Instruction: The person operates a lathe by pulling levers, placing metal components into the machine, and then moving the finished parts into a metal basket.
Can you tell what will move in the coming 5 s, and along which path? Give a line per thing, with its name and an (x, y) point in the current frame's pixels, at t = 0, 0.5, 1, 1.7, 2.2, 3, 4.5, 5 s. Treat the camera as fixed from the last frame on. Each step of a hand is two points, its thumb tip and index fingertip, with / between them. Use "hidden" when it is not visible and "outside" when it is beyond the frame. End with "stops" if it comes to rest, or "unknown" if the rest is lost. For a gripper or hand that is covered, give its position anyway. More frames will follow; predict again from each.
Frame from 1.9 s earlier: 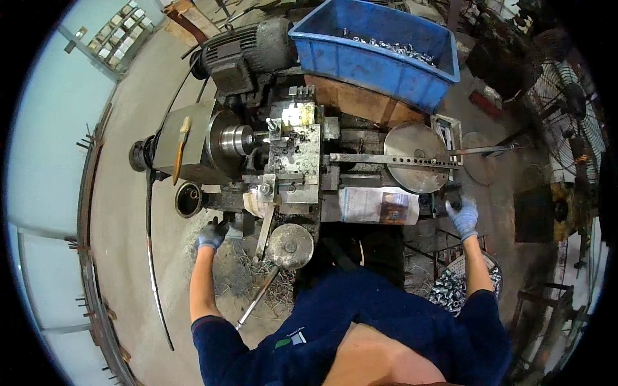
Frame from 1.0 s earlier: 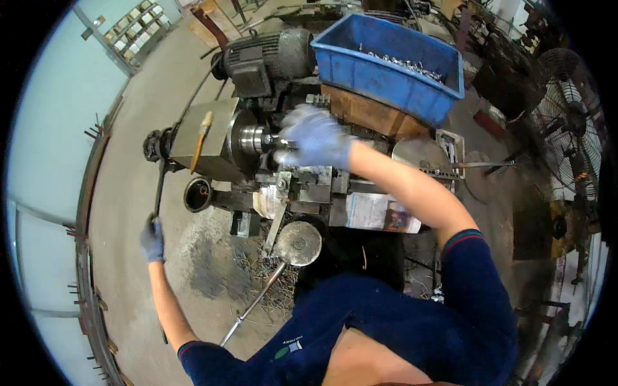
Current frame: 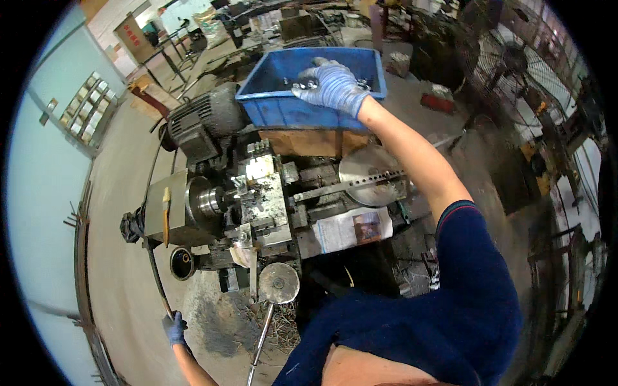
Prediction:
long curved metal lever: (159, 288) (139, 266) (142, 271) (161, 291) (167, 298) (166, 299) (152, 305) (152, 305)
metal lever with large disc: (441, 143) (441, 143) (441, 143) (441, 143) (441, 143) hidden (428, 147) (453, 180)
small shiny metal fitting: hidden hidden hidden (265, 184) (229, 195) hidden (230, 199) (230, 199)
left hand: (178, 312)/(177, 313) (174, 310)/(174, 313) (171, 314)/(171, 315) (177, 316)/(174, 314) (186, 331)/(185, 330) (185, 331)/(184, 333) (217, 294)/(213, 290) (273, 331)/(267, 323)
right hand: (296, 94)/(305, 75) (477, 210)/(481, 219) (457, 261)/(462, 259) (277, 205)/(271, 194) (237, 215)/(237, 198) (240, 217)/(237, 202) (423, 153)/(425, 137) (440, 180)/(449, 175)

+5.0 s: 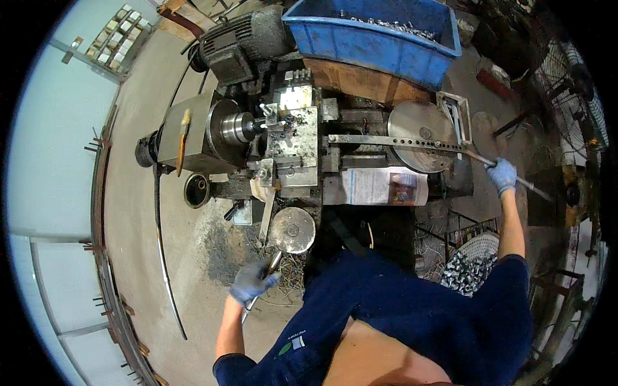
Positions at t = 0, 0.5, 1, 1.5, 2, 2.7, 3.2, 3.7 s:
long curved metal lever: (159, 230) (159, 230) (159, 230) (159, 230) (159, 230) (160, 230) (173, 223) (170, 207)
metal lever with large disc: (502, 172) (490, 213) (491, 137) (484, 124) stops
left hand: (277, 275)/(273, 264) (272, 269)/(274, 263) (278, 273)/(277, 268) (229, 221)/(220, 215) (242, 213)/(236, 214) (171, 261)/(164, 264) (187, 250)/(186, 252) (182, 235)/(181, 235)
right hand: (487, 165)/(496, 164) (477, 199)/(485, 203) (488, 132)/(498, 129) (456, 173)/(470, 161) (458, 177)/(466, 175) (253, 153)/(244, 135) (250, 127)/(272, 109) (401, 53)/(410, 38)

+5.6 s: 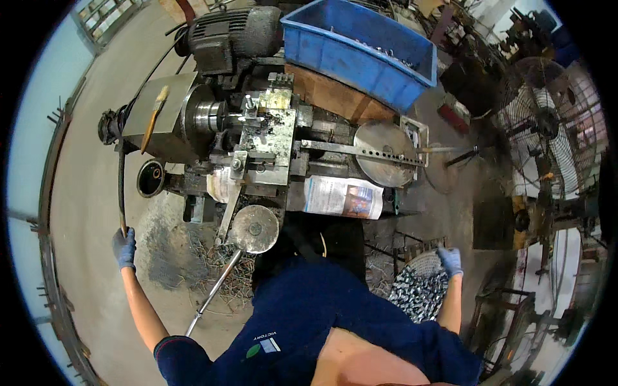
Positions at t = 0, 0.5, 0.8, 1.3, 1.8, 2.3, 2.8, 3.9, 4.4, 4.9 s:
long curved metal lever: (122, 203) (122, 213) (120, 219) (114, 216) (98, 210) (107, 212) stops
chrome lever with small disc: (216, 287) (216, 287) (216, 287) (216, 287) (216, 287) (216, 287) (216, 287) (217, 274) (221, 277) (220, 285)
metal lever with large disc: (447, 150) (447, 150) (447, 150) (447, 150) (447, 150) (447, 150) (456, 153) (443, 228) (448, 153) (452, 153)
small shiny metal fitting: hidden (246, 117) (242, 116) (236, 115) (230, 113) (238, 117) stops
left hand: (132, 228)/(132, 232) (138, 245)/(133, 244) (141, 259)/(140, 260) (135, 255)/(132, 255) (107, 239)/(103, 235) (187, 210)/(185, 207) (194, 239)/(191, 230) (234, 270)/(229, 263) (238, 274)/(233, 269) (193, 208)/(186, 205)
right hand: (437, 251)/(438, 254) (246, 147)/(253, 126) (224, 142)/(234, 123) (212, 131)/(222, 118) (217, 131)/(224, 118) (411, 147)/(417, 146) (448, 163)/(456, 149) (431, 219)/(440, 222) (436, 153)/(450, 142) (423, 198)/(433, 195)

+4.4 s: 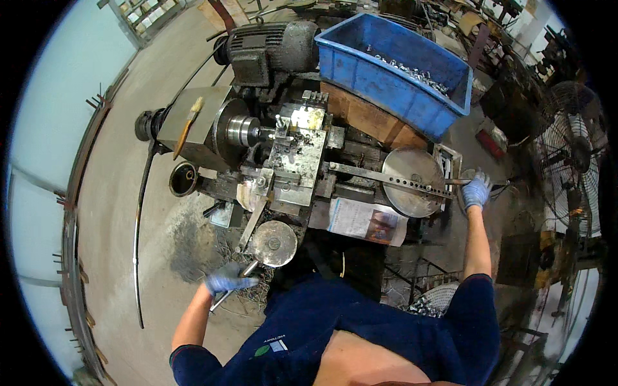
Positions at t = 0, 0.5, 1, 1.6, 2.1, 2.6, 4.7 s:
long curved metal lever: (139, 210) (139, 210) (139, 210) (134, 213) (148, 217) (149, 200) (146, 171)
left hand: (253, 283)/(250, 277) (219, 213)/(213, 209) (219, 218)/(214, 214) (140, 240)/(135, 243) (158, 244)/(154, 248) (160, 232)/(160, 233) (148, 219)/(149, 224)
right hand: (464, 180)/(479, 170) (446, 227)/(456, 225) (364, 162)/(368, 146) (268, 141)/(273, 124) (254, 158)/(260, 136) (329, 78)/(355, 79) (430, 294)/(437, 301)

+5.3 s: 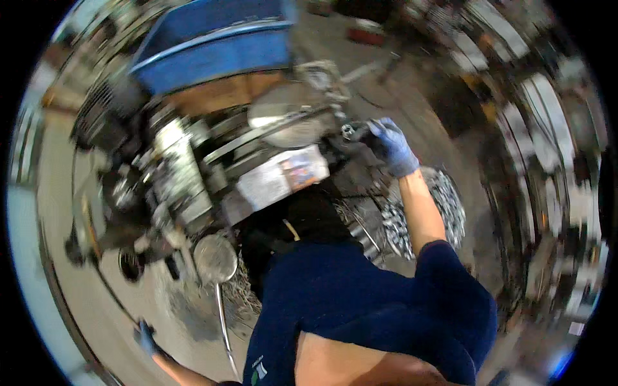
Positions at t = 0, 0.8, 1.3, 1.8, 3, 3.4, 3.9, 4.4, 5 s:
long curved metal lever: (114, 294) (126, 315) (116, 320) (121, 321) stops
metal lever with large disc: (365, 69) (365, 69) (365, 69) (365, 69) (392, 84) (402, 136) (398, 148) (362, 75) (367, 75)
metal lathe tool carriage: (180, 169) (180, 169) (180, 169) (180, 169) (184, 171) (173, 181) (181, 173) stops
small shiny metal fitting: (349, 131) (212, 156) (146, 176) stops
left hand: (141, 321)/(142, 321) (168, 339)/(165, 338) (141, 345)/(140, 344) (168, 283)/(165, 282) (239, 293)/(235, 292) (238, 302)/(231, 296) (235, 300)/(229, 297) (225, 299)/(224, 294) (178, 262)/(177, 269)
right hand: (375, 124)/(366, 130) (142, 208)/(145, 184) (119, 200)/(134, 179) (153, 152)/(162, 131) (388, 85)/(394, 78) (399, 138)/(410, 137) (388, 149)/(400, 144) (354, 80)/(363, 65) (359, 151)/(366, 148)

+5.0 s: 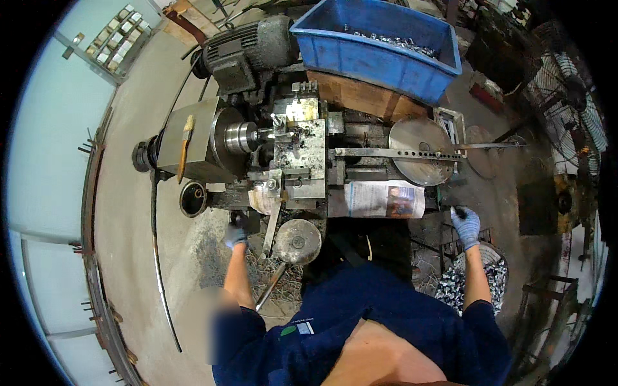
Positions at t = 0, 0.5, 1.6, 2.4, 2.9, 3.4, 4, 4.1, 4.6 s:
long curved metal lever: (154, 234) (154, 234) (166, 223) (161, 205) (161, 204) (164, 218) (170, 236) (169, 240) (152, 236)
short black switch handle: (238, 222) (229, 230) (234, 223) stops
small shiny metal fitting: hidden hidden hidden hidden hidden (450, 195) (360, 153) (344, 147) (272, 122)
left hand: (240, 219)/(234, 224) (230, 229)/(226, 227) (182, 258)/(182, 260) (173, 247)/(174, 250) (171, 251)/(172, 253) (175, 254)/(175, 256) (190, 278)/(188, 276) (189, 280)/(187, 278) (155, 267)/(152, 264)
right hand: (452, 208)/(458, 209) (355, 132)/(361, 114) (331, 52)/(355, 56) (463, 255)/(472, 260) (445, 262)/(455, 266) (442, 214)/(446, 203) (258, 161)/(262, 138) (249, 162)/(258, 139) (259, 140)/(255, 123)

